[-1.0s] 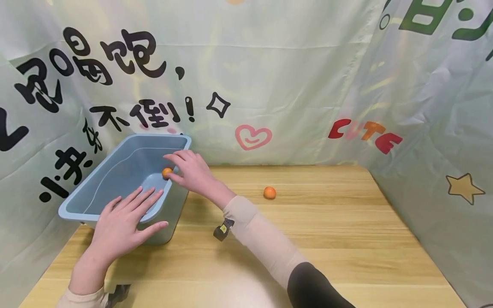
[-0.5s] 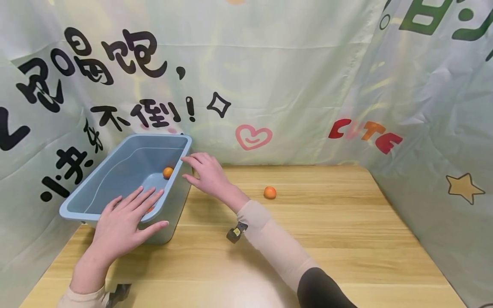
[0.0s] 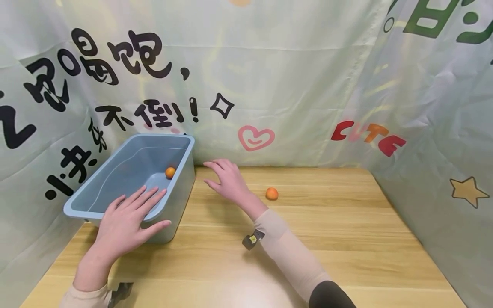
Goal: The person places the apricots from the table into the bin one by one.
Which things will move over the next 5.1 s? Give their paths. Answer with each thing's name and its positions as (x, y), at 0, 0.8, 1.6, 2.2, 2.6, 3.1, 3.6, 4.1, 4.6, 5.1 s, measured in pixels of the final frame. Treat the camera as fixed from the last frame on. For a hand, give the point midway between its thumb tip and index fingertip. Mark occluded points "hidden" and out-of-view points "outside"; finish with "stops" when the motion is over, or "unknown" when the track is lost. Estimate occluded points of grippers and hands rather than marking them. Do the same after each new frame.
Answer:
small orange apricot: (272, 194) (272, 194) (272, 194) (272, 194) (270, 195) (255, 193) (242, 191) (228, 189) (215, 183) (203, 173)
right hand: (207, 173) (238, 181) (262, 188) (272, 194) (272, 194) (256, 193) (242, 191) (229, 189) (216, 182) (202, 173)

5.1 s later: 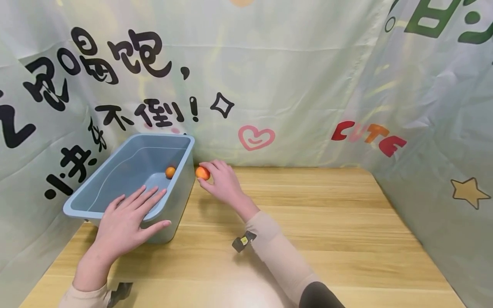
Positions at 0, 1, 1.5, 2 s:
small orange apricot: (203, 173) (171, 160) hidden hidden
right hand: (202, 173) (169, 158) (167, 161) (184, 160)

